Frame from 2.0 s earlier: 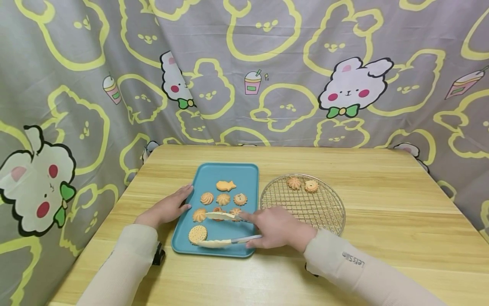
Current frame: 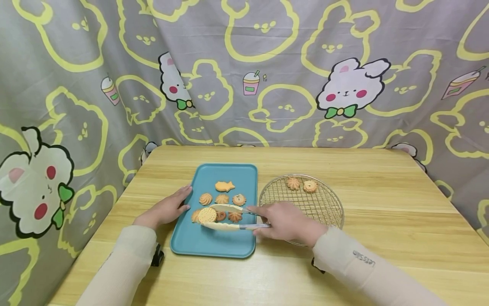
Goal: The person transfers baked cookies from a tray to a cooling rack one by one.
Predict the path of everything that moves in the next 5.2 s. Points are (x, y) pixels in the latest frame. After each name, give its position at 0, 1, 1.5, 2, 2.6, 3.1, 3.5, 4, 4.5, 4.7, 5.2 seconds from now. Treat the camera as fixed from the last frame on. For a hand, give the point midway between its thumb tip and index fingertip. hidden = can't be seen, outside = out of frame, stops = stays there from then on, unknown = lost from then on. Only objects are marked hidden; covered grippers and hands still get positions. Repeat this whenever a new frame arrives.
metal tongs with cream tips: (240, 218) (266, 204) (278, 202) (290, 201) (305, 200) (319, 201) (330, 201) (341, 203) (352, 206) (354, 207) (357, 208)
round pale sandwich biscuit: (207, 216) (236, 196) (247, 192) (259, 189) (275, 187) (288, 187) (298, 188) (309, 190) (318, 194) (320, 195) (322, 195)
right hand: (250, 222) (276, 210) (288, 209) (300, 208) (316, 206) (330, 207) (341, 207) (353, 210) (362, 213) (365, 214) (367, 216)

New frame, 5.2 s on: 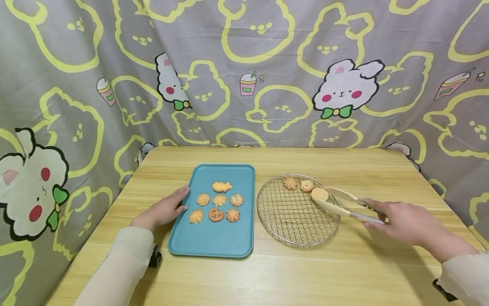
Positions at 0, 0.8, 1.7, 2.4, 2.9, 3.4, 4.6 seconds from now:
metal tongs with cream tips: (353, 207) (352, 205) (336, 204) (314, 198) (299, 196) (284, 201) (262, 216)
right hand: (363, 215) (363, 212) (343, 207) (321, 200) (304, 199) (289, 203) (268, 219)

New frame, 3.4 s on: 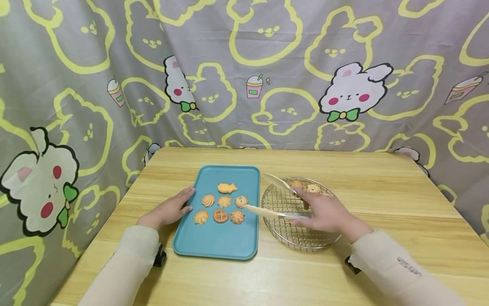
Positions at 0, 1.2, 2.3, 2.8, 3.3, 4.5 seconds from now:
metal tongs with cream tips: (289, 203) (266, 218) (266, 219) (267, 214) (277, 204) (302, 199)
browned star-shaped cookie: (238, 218) (238, 218) (237, 216) (237, 210) (247, 196) (275, 187)
right hand: (294, 206) (272, 221) (272, 223) (274, 218) (284, 210) (309, 204)

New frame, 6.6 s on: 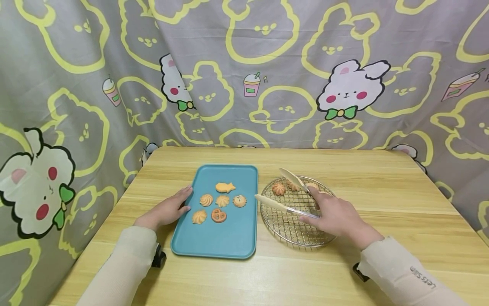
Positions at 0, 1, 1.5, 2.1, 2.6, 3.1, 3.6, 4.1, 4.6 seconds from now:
metal tongs with cream tips: (298, 200) (275, 207) (269, 206) (263, 206) (262, 207) (262, 206) (266, 200) (276, 197) (289, 197)
chocolate chip cookie: (239, 201) (239, 201) (239, 201) (239, 201) (239, 201) (237, 200) (239, 193) (249, 187) (261, 185)
right hand: (304, 204) (282, 208) (274, 209) (269, 210) (267, 211) (267, 210) (271, 206) (282, 203) (296, 203)

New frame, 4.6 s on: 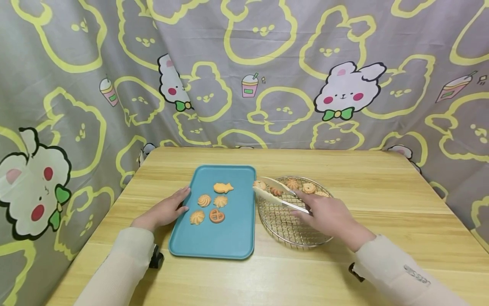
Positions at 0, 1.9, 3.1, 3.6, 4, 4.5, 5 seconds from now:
metal tongs with cream tips: (287, 197) (325, 208) (321, 209) (317, 207) (308, 206) (291, 207) (275, 211)
chocolate chip cookie: (260, 185) (296, 197) stops
right hand: (294, 203) (333, 214) (330, 214) (326, 213) (315, 210) (298, 210) (282, 213)

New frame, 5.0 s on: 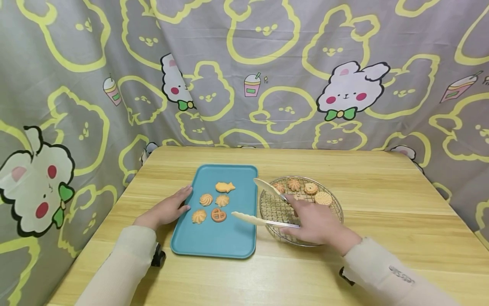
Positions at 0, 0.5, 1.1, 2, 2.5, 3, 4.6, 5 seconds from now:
metal tongs with cream tips: (277, 211) (264, 214) (254, 220) (246, 219) (245, 218) (246, 216) (287, 206) (297, 208)
pretzel-shaped cookie: (219, 215) (219, 215) (219, 215) (219, 215) (219, 214) (219, 211) (258, 196) (267, 197)
right hand: (283, 212) (271, 217) (261, 223) (251, 223) (250, 222) (251, 220) (294, 212) (304, 214)

